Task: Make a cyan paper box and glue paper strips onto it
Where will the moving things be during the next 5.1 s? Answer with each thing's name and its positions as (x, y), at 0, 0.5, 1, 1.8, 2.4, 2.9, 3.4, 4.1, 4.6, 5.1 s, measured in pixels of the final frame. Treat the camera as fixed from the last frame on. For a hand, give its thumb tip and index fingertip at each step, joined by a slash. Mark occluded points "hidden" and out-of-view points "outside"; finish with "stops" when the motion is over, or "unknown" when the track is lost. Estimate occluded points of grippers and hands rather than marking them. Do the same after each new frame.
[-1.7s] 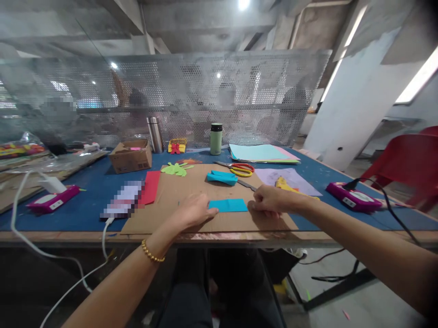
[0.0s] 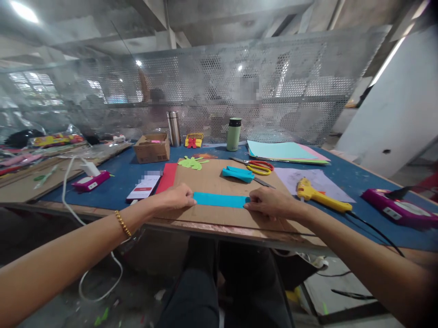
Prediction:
cyan paper strip: (219, 200) (223, 200) (227, 202) (226, 202) (226, 201) (235, 203) (234, 201) (234, 214) stops
metal craft knife: (263, 183) (263, 183) (263, 183) (263, 183) (263, 183) (263, 183) (261, 185) (260, 188) (273, 182) (287, 230)
left hand: (194, 204)/(185, 204) (209, 200)/(207, 197) (233, 248)/(235, 206) (206, 243)/(202, 202) (216, 206)/(219, 188) (225, 203)/(227, 197) (222, 203)/(225, 201) (221, 214)/(224, 214) (234, 219)/(232, 220) (234, 215)/(233, 215)
right hand: (245, 205)/(259, 210) (246, 205)/(259, 210) (260, 205)/(267, 211) (259, 219)/(261, 213) (245, 204)/(242, 196) (261, 189)/(259, 193) (266, 189)/(268, 191) (269, 194)/(271, 197) (283, 187)/(283, 189) (299, 232)/(306, 245)

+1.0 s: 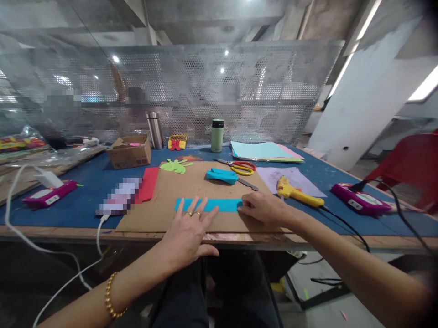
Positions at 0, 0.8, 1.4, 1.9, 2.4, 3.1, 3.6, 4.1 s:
cyan paper strip: (211, 205) (210, 205) (209, 204) (219, 206) (218, 204) (218, 218) stops
metal craft knife: (248, 184) (248, 184) (248, 184) (248, 184) (244, 185) (243, 188) (255, 182) (269, 230)
left hand: (219, 253)/(219, 209) (190, 251)/(186, 208) (200, 211)/(202, 192) (209, 207)/(211, 200) (205, 207)/(209, 205) (204, 220)/(208, 219) (217, 224)/(216, 225) (218, 219)/(217, 219)
right hand: (243, 206)/(250, 212) (243, 221)/(245, 214) (229, 207)/(226, 198) (243, 190)/(242, 194) (249, 189)/(251, 190) (251, 194)/(253, 197) (264, 187)/(264, 188) (279, 232)/(286, 243)

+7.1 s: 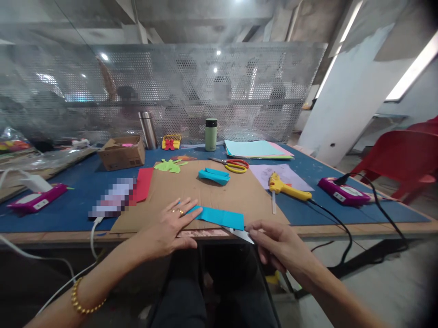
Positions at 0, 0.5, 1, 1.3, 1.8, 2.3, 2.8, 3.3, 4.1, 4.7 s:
metal craft knife: (241, 234) (250, 230) (248, 230) (257, 225) (249, 231) (248, 230) (251, 229) (248, 229) (246, 233) (241, 232)
left hand: (197, 244)/(202, 210) (214, 260)/(208, 215) (214, 243)/(212, 215) (231, 247)/(221, 207) (225, 229)/(231, 215) (209, 226)/(225, 215) (211, 216)/(228, 216) (209, 216)/(234, 215) stops
right hand: (246, 230)/(244, 235) (257, 228)/(253, 229) (256, 226)/(252, 229) (263, 221)/(258, 223) (256, 227)/(251, 229) (257, 227)/(252, 232) (258, 223)/(256, 229) (258, 227)/(255, 235) (257, 228)/(253, 234) (253, 228)/(251, 232)

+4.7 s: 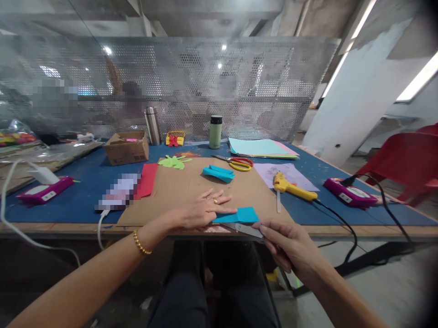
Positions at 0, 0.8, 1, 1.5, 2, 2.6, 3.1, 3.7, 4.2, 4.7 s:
metal craft knife: (246, 230) (238, 230) (236, 229) (230, 231) (226, 231) (229, 227) (240, 225) (235, 227) (232, 229) (226, 229)
left hand: (215, 214)/(236, 212) (216, 218)/(235, 213) (214, 218)/(235, 212) (219, 214)/(235, 212) (187, 218)/(202, 210) (194, 223)/(201, 210) (212, 218)/(215, 209) (197, 212)/(214, 211) (188, 214)/(212, 210) (188, 214)/(213, 210)
right hand: (259, 226)/(256, 231) (250, 228)/(246, 232) (247, 227)/(244, 231) (240, 228)/(236, 232) (235, 228)/(230, 231) (239, 224)/(234, 229) (252, 223)/(245, 227) (245, 224)/(239, 229) (246, 226)/(240, 231) (238, 226)/(234, 230)

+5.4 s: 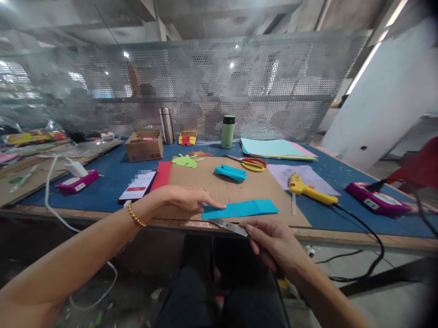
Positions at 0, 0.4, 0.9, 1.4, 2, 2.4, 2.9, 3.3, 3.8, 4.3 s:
cyan paper strip: (239, 210) (240, 209) (237, 209) (224, 209) (241, 212) (239, 209) (254, 149) (241, 130) (236, 137) (238, 137)
cyan paper strip: hidden hidden hidden hidden hidden hidden (243, 213) (238, 220) (201, 163) (188, 162)
metal craft knife: (230, 227) (225, 232) (239, 175) (177, 167) (192, 172) stops
left hand: (203, 208)/(225, 210) (201, 208)/(226, 210) (207, 209)/(228, 200) (222, 221)/(223, 203) (215, 202)/(214, 202) (213, 187)/(211, 191) (240, 240)/(251, 207) (231, 207)/(240, 208) (204, 154)/(201, 155) (188, 152)/(185, 151)
right hand: (243, 226)/(236, 228) (242, 229)/(236, 234) (254, 181)/(247, 178) (185, 164)/(186, 172) (245, 179)/(244, 187) (242, 203)/(239, 193) (254, 153)/(253, 162) (237, 137)/(239, 142) (240, 143)/(243, 151) (243, 142)/(243, 151)

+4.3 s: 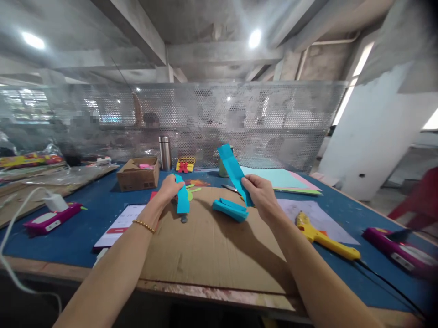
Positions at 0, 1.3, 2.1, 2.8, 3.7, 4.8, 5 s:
cyan paper strip: (235, 173) (223, 255) (233, 259) (229, 253) stops
cyan paper strip: (182, 195) (174, 204) stops
left hand: (183, 184)/(179, 182) (196, 254)/(201, 257) (211, 255)/(211, 263) (211, 242)/(206, 249) (213, 244)/(207, 252) (201, 246)/(197, 257) (201, 243)/(196, 253)
right hand: (241, 179)/(241, 188) (258, 262)/(249, 265) (256, 265)/(258, 275) (255, 254)/(256, 260) (254, 253)/(256, 257) (258, 262)/(261, 271) (257, 259)/(260, 267)

